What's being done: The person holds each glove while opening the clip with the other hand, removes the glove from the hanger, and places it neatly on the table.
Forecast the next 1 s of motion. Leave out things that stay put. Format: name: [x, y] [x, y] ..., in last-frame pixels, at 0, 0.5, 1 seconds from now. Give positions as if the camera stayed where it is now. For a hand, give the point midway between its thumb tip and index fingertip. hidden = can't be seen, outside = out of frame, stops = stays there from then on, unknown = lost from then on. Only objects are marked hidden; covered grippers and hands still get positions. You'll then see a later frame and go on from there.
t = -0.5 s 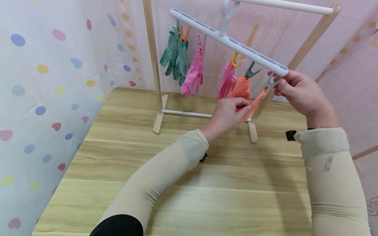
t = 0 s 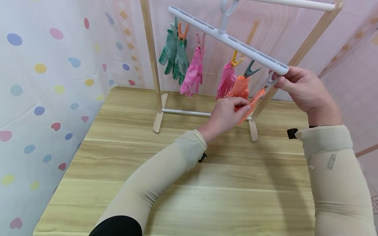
orange knit glove: [255, 103] [255, 107] [253, 112]
right hand: [263, 80] [264, 79] [269, 69]

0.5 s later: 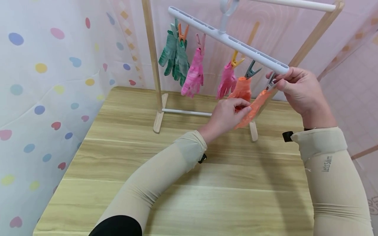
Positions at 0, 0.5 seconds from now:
right hand: [265, 80] [269, 70]

